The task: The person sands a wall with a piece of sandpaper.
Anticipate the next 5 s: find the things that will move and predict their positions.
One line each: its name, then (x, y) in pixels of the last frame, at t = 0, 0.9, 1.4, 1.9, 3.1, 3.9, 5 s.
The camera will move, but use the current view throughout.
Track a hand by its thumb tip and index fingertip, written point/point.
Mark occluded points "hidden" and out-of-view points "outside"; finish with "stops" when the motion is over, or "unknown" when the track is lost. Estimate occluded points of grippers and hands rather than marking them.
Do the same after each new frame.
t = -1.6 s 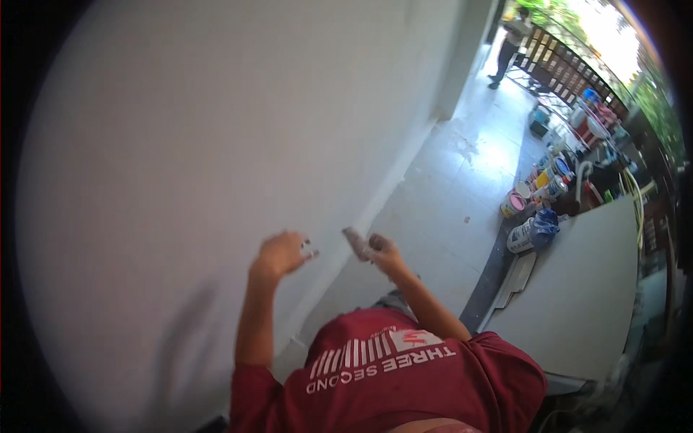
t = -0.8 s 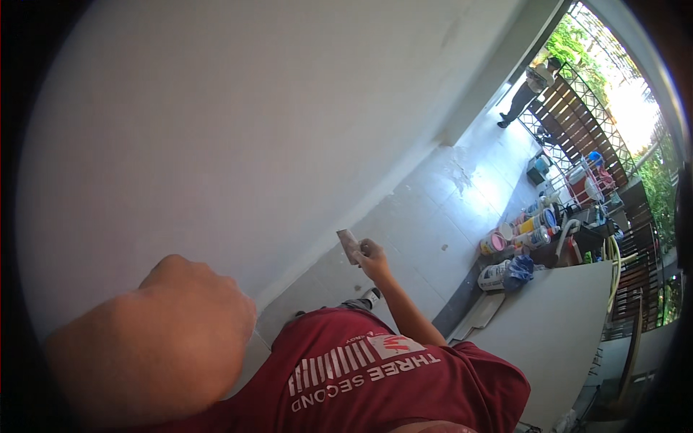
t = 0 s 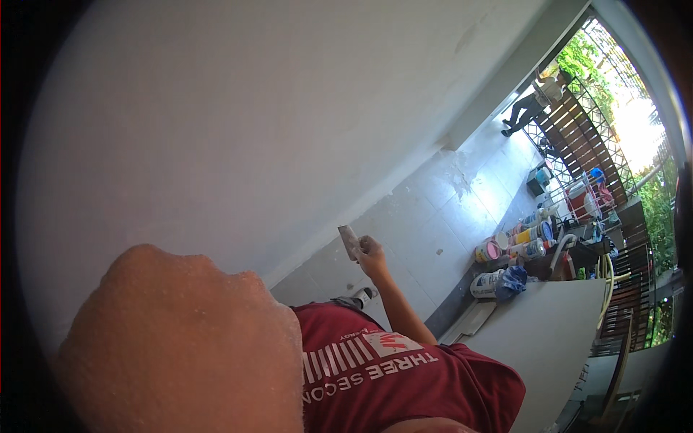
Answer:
folded grey sandpaper: (349, 241) (352, 250) (356, 253) (334, 231) (303, 110) (317, 101) (259, 137)
left hand: (159, 360)/(160, 358) (205, 368)/(208, 366) (181, 347)/(186, 344) (176, 111)/(189, 86) (194, 62)/(233, 9) (187, 57)/(217, 4) (169, 58)/outside
right hand: (353, 249)/(355, 245) (355, 255)/(359, 254) (362, 258)/(364, 257) (340, 234)/(340, 229) (269, 126)/(301, 109) (301, 104)/(313, 90) (263, 143)/(269, 121)

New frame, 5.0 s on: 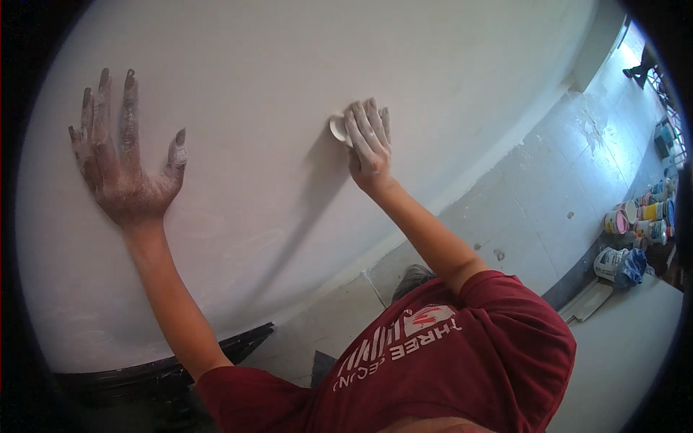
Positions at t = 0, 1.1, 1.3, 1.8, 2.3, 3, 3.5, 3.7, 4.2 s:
folded grey sandpaper: (342, 128) (379, 90) (375, 91) (432, 150) (459, 202) (400, 248) (382, 259) (381, 263) (397, 269)
left hand: (180, 123)/(148, 78) (181, 122)/(153, 80) (180, 123)/(152, 80) (179, 143)/(148, 114) (462, 243)/(456, 185) (397, 249)/(398, 223) (372, 248)/(393, 240) (381, 260)/(389, 238) (395, 277)/(399, 248)
right hand: (350, 132)/(348, 109) (355, 117)/(352, 96) (363, 111)/(356, 92) (437, 158)/(430, 136) (468, 204)/(455, 191) (397, 275)/(402, 255) (385, 277)/(384, 260) (380, 279)/(387, 248) (402, 262)/(389, 245)

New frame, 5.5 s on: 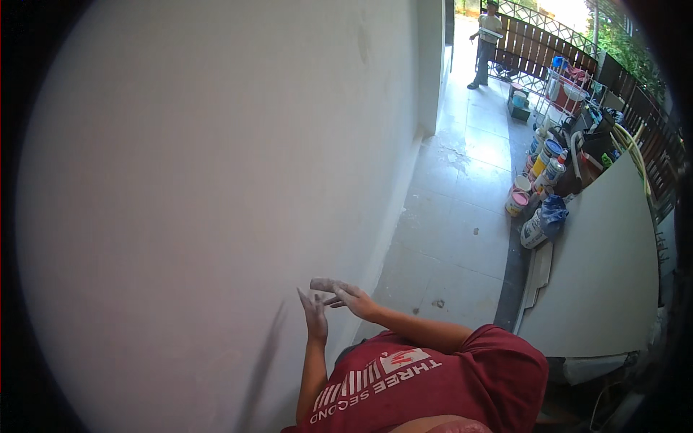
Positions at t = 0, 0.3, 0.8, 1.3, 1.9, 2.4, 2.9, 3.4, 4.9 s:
folded grey sandpaper: (324, 286) (332, 294) (338, 275) (259, 247) (272, 217) (275, 252) (283, 251) (278, 244) (270, 218)
left hand: (316, 295)/(298, 286) (316, 286)/(325, 277) (302, 336)/(291, 314) (227, 376)/(203, 354) (229, 377)/(213, 354) (207, 368)/(205, 357) (207, 373)/(196, 359) (207, 376)/(192, 361) (210, 378)/(196, 363)
right hand: (333, 291)/(320, 282) (334, 307)/(323, 290) (341, 280)/(333, 267) (253, 264)/(257, 237) (260, 242)/(269, 210) (272, 264)/(273, 236) (275, 267)/(272, 243) (274, 268)/(268, 247) (262, 248)/(262, 220)

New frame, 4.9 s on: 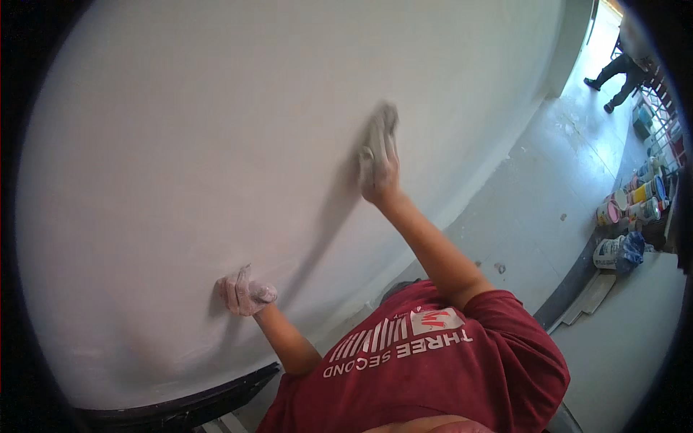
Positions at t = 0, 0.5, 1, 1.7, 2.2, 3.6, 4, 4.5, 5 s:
folded grey sandpaper: (383, 121) (381, 113) (385, 122) (388, 188) (389, 178) (360, 123) (417, 134) (461, 210) (397, 274)
left hand: (257, 292)/(246, 268) (255, 289)/(247, 268) (259, 291)/(247, 264) (249, 285)/(248, 270) (249, 285)/(247, 270) (255, 286)/(248, 266) (253, 284)/(249, 262) (312, 260)/(313, 249) (369, 263)/(382, 249)
right hand: (363, 152)/(374, 121) (363, 146)/(378, 114) (367, 153)/(382, 122) (366, 197)/(381, 170) (369, 190)/(390, 165) (353, 143)/(337, 122) (411, 149)/(408, 128) (463, 206)/(456, 199) (399, 282)/(392, 271)

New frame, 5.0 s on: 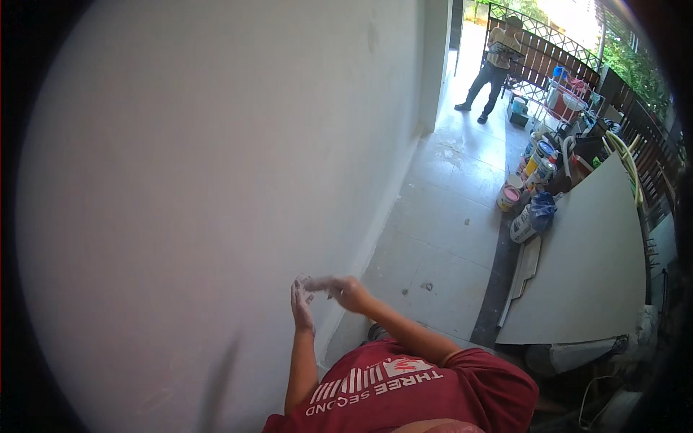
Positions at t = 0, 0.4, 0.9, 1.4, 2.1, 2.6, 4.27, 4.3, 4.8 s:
folded grey sandpaper: (321, 284) (329, 316) (328, 321) (326, 315) (356, 249) (380, 166) (344, 220) (341, 225) (318, 277)
left hand: (294, 283)/(303, 275) (301, 300)/(317, 286) (316, 311)/(311, 301) (311, 301)/(298, 292) (352, 237)/(340, 228) (253, 242)/(244, 238) (276, 260)/(280, 262) (292, 258)/(295, 260) (318, 269)/(304, 269)
right hand: (325, 290)/(316, 283) (328, 319)/(323, 316) (333, 326)/(331, 320) (325, 318)/(328, 315) (361, 251)/(362, 249) (385, 173)/(384, 174) (351, 228)/(357, 226) (349, 235)/(355, 234) (338, 285)/(334, 280)

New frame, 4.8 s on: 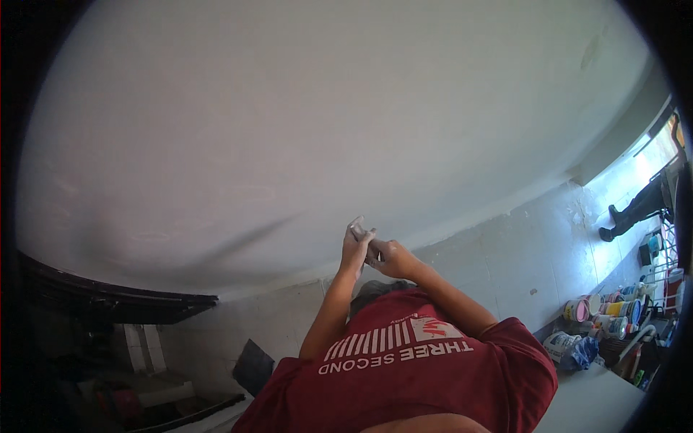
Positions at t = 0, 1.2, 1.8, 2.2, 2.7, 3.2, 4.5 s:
folded grey sandpaper: (362, 236) (369, 242) (402, 230) (406, 236) (378, 229) (388, 225) (399, 113)
left hand: (368, 229)/(360, 217) (359, 236)/(378, 224) (407, 239)/(413, 228) (406, 240)/(408, 243) (378, 241)/(384, 233) (388, 241)/(391, 222) (290, 136)/(265, 112)
right hand: (369, 260)/(370, 252) (383, 269)/(374, 246) (406, 252)/(410, 230) (404, 255)/(410, 228) (374, 263)/(373, 224) (387, 242)/(387, 209) (365, 130)/(383, 108)

